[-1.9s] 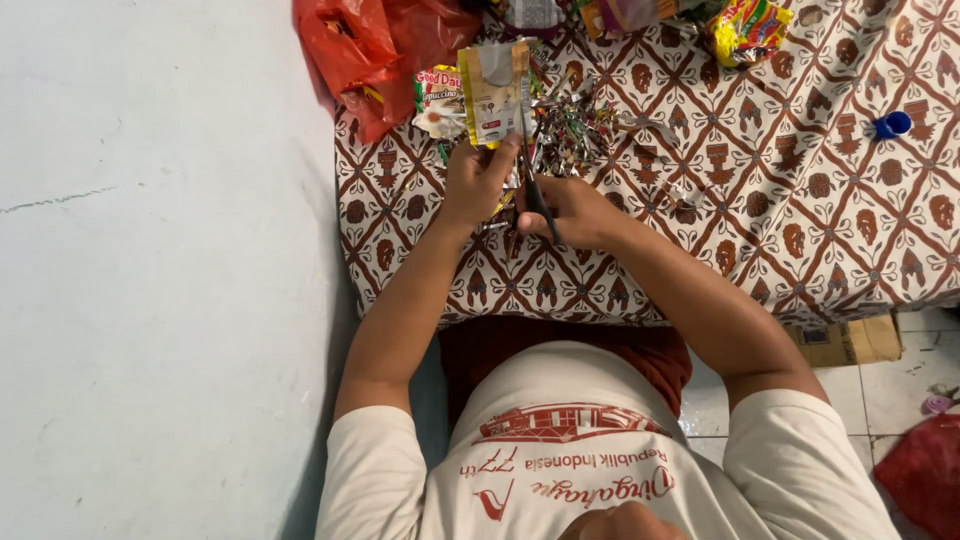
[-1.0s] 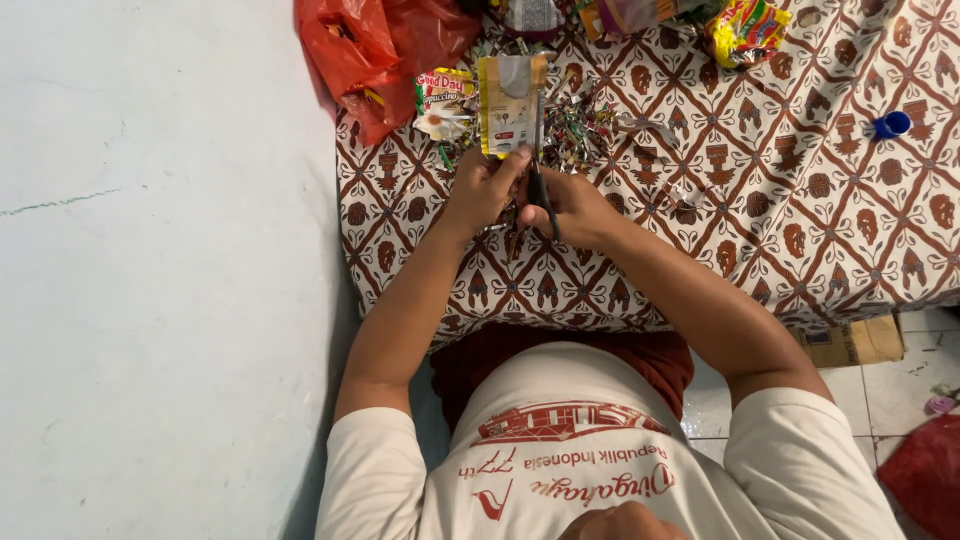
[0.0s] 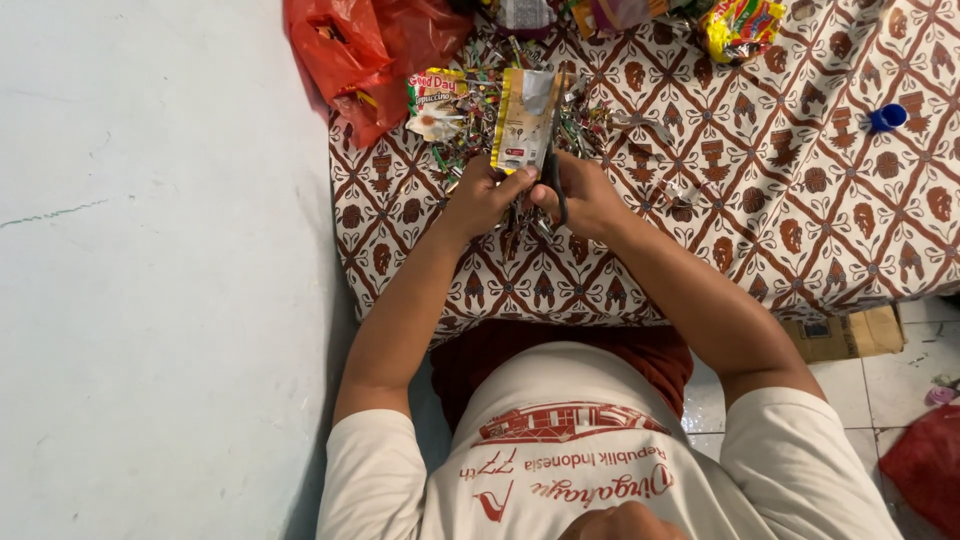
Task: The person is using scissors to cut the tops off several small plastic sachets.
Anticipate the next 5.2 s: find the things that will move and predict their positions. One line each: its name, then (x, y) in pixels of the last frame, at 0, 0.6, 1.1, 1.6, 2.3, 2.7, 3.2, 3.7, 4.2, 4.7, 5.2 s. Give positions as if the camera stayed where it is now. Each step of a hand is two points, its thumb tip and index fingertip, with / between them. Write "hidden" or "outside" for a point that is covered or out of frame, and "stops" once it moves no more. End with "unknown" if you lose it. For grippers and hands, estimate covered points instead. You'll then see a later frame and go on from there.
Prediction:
black-handled scissors: (552, 156) (570, 139) (587, 120) (529, 182) (526, 179) (530, 177) (532, 173) (559, 152) (529, 185) stops
yellow-edged tan sachet: (525, 120) (535, 130) (530, 123) (481, 99) (486, 102) (489, 102) (493, 105) (529, 126) (480, 107) stops
left hand: (536, 164)/(524, 200) (538, 178)/(547, 159) (544, 168)/(513, 208) (505, 136)/(510, 171) (512, 136)/(510, 173) (521, 141)/(512, 182) (527, 147)/(513, 190) (546, 171)/(530, 201) (509, 142)/(509, 178) stops
right hand: (512, 188)/(533, 193) (547, 181)/(530, 153) (544, 153)/(553, 164) (511, 228)/(529, 217) (507, 226)/(531, 220) (507, 225)/(531, 217) (507, 221)/(532, 216) (517, 188)/(536, 193) (515, 230)/(528, 219) stops

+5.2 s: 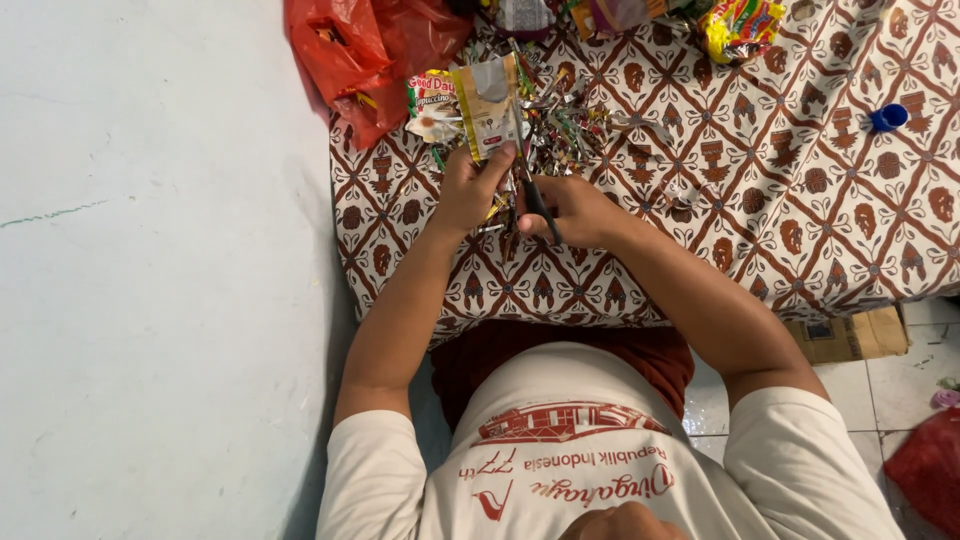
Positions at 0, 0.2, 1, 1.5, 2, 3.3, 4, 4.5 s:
black-handled scissors: (528, 180) (526, 178) (533, 174) (549, 162) (562, 151) (536, 179) (528, 185) (526, 183)
yellow-edged tan sachet: (487, 108) (484, 108) (501, 116) (522, 131) (534, 137) (490, 104) (480, 108) (474, 103)
left hand: (513, 140)/(510, 180) (511, 143)/(506, 179) (523, 155)/(514, 190) (542, 168)/(523, 200) (548, 176)/(536, 203) (504, 140)/(510, 175) (492, 135)/(507, 173) (502, 136)/(505, 177)
right hand: (512, 224)/(526, 219) (505, 226)/(529, 219) (511, 221)/(534, 215) (510, 197)/(536, 201) (519, 181)/(542, 192) (514, 220)/(531, 213) (512, 229)/(527, 219) (509, 230)/(524, 222)

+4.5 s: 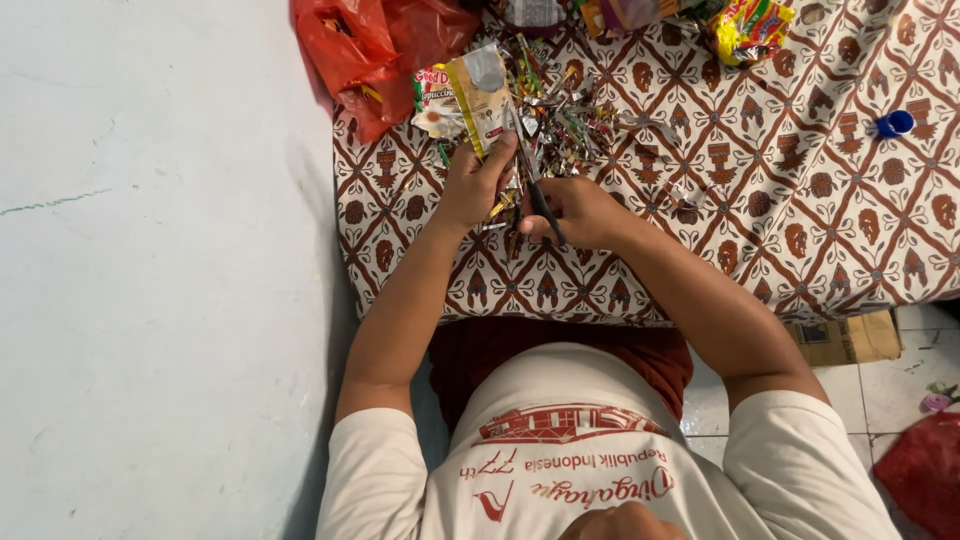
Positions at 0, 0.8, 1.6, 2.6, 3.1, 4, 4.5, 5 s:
black-handled scissors: (531, 181) (537, 175) (547, 170) (576, 147) (560, 157) (535, 182) stops
yellow-edged tan sachet: (482, 99) (502, 107) (524, 119) (547, 141) (519, 116) (490, 107) stops
left hand: (509, 133)/(511, 175) (525, 146)/(514, 183) (544, 157)/(523, 199) (560, 182)/(536, 216) (537, 150)/(531, 196) (520, 144)/(525, 181) stops
right hand: (513, 228)/(528, 220) (515, 222)/(535, 215) (518, 211)/(536, 206) (527, 178)/(553, 186) (531, 194)/(541, 194) (520, 225)/(536, 219) stops

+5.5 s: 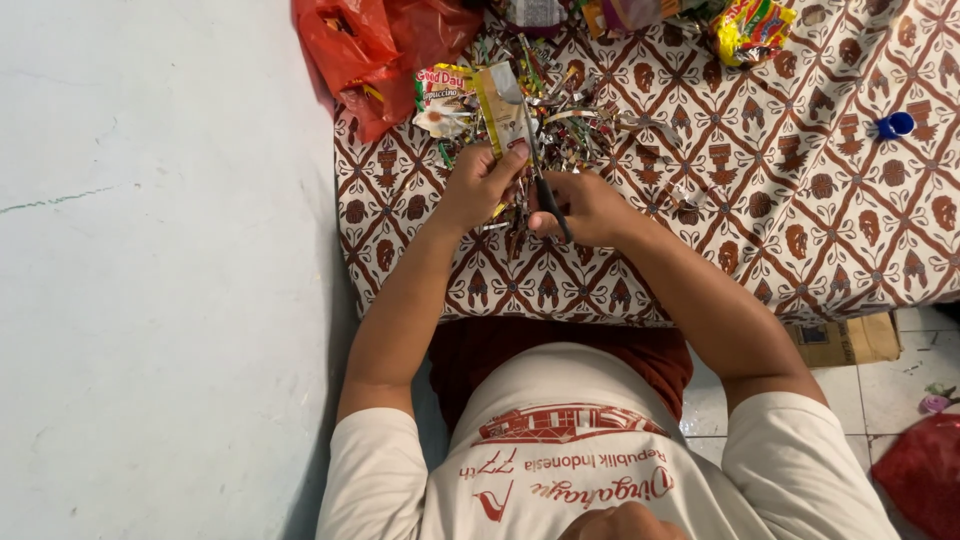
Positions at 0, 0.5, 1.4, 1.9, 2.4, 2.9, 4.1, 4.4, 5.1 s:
black-handled scissors: (540, 177) (546, 175) (553, 165) (562, 154) (542, 171) (528, 189) (531, 183) (533, 179) (542, 173)
yellow-edged tan sachet: (502, 110) (519, 122) (530, 133) (538, 136) (491, 94) (486, 94) (501, 102) (505, 103) (522, 114)
left hand: (525, 148)/(519, 183) (538, 164)/(522, 202) (542, 172)/(526, 203) (547, 168)/(544, 177) (490, 122)/(505, 160) (487, 121)/(497, 163) (511, 127)/(510, 170) (515, 133)/(512, 173) (534, 147)/(515, 188)
right hand: (523, 226)/(536, 215) (526, 219)/(541, 209) (527, 208)/(546, 201) (524, 189)/(542, 190) (519, 215)/(524, 184) (515, 238)/(528, 219) (512, 232)/(530, 216) (514, 227)/(532, 215) (518, 218)/(536, 207)

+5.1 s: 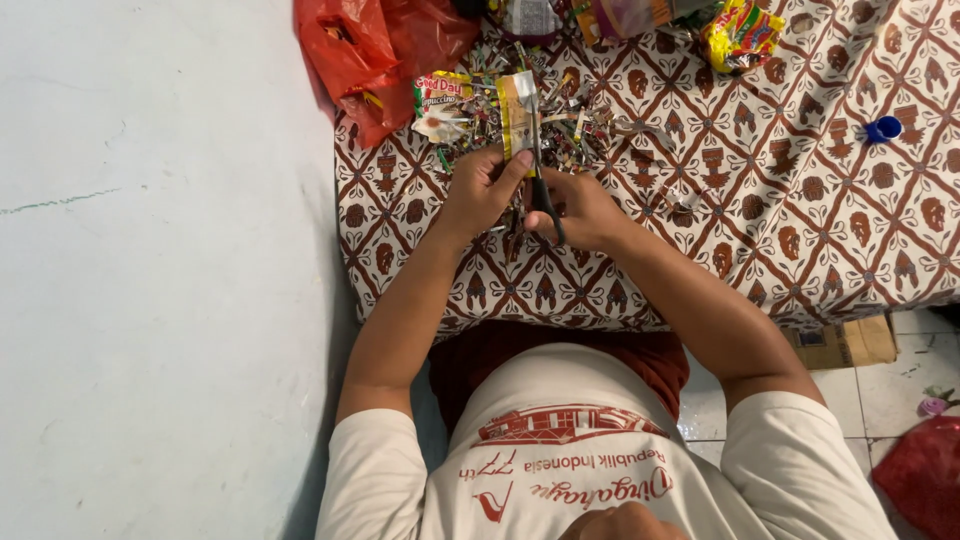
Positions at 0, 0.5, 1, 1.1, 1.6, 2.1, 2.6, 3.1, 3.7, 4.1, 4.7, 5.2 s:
black-handled scissors: (538, 177) (542, 173) (559, 159) (566, 155) (570, 146) (533, 184) (531, 187) (532, 187) (533, 184) (536, 182) (541, 177) (546, 170)
yellow-edged tan sachet: (518, 118) (526, 127) (542, 141) (548, 146) (516, 123) (494, 108) (500, 108) (501, 109) (503, 111) (512, 120) (520, 132) (529, 142)
left hand: (530, 151)/(512, 191) (536, 154)/(515, 198) (548, 179)/(510, 208) (551, 184)/(511, 213) (524, 151)/(516, 196) (504, 138)/(507, 175) (515, 147)/(508, 177) (514, 147)/(509, 180) (519, 150)/(505, 186) (525, 156)/(508, 192) (531, 168)/(516, 198) (539, 177)/(515, 204)
right hand: (515, 221)/(533, 210) (516, 215)/(532, 202) (525, 195)/(545, 194) (531, 187)/(551, 188) (540, 184)/(549, 183) (517, 228)/(536, 217) (518, 229)/(533, 220) (518, 228)/(532, 218) (518, 231)/(534, 221) (524, 226)/(537, 216) (523, 222)/(542, 213) (521, 214)/(539, 208)

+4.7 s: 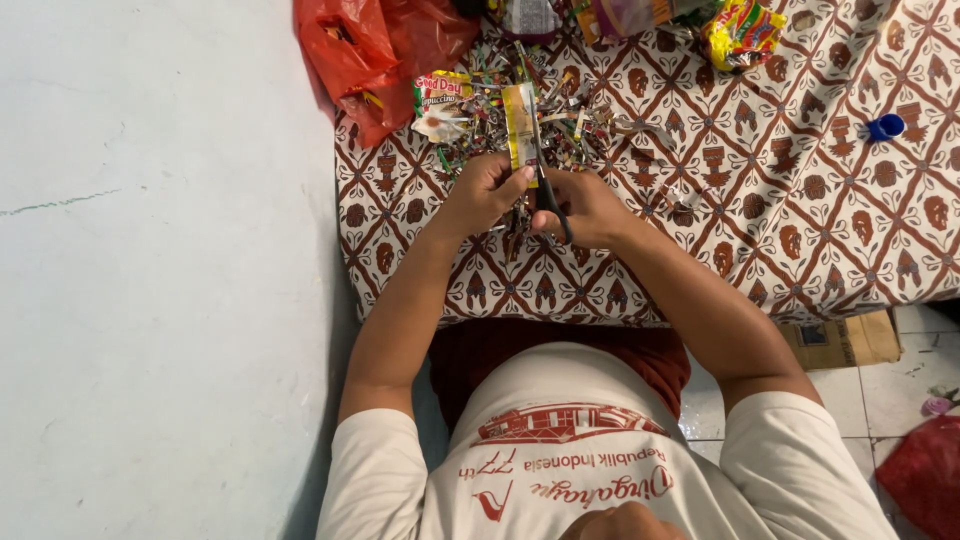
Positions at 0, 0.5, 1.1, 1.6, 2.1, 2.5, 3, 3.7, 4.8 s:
black-handled scissors: (542, 175) (547, 169) (578, 141) (536, 186) (536, 187) (537, 185) (534, 188) (536, 182) (543, 174)
yellow-edged tan sachet: (521, 131) (530, 140) (551, 163) (481, 110) (494, 111) (487, 106) (494, 109) (512, 123) (528, 144)
left hand: (532, 167)/(517, 197) (540, 176)/(516, 203) (553, 201)/(511, 216) (500, 140)/(505, 178) (513, 146)/(512, 177) (508, 138)/(511, 175) (503, 142)/(502, 184) (522, 158)/(516, 195) (531, 176)/(511, 210)
right hand: (524, 221)/(543, 212) (522, 213)/(540, 207) (537, 179)/(557, 183) (522, 231)/(537, 215) (524, 234)/(538, 219) (526, 232)/(540, 216) (525, 239)/(540, 221) (520, 230)/(535, 215) (522, 219)/(547, 208)

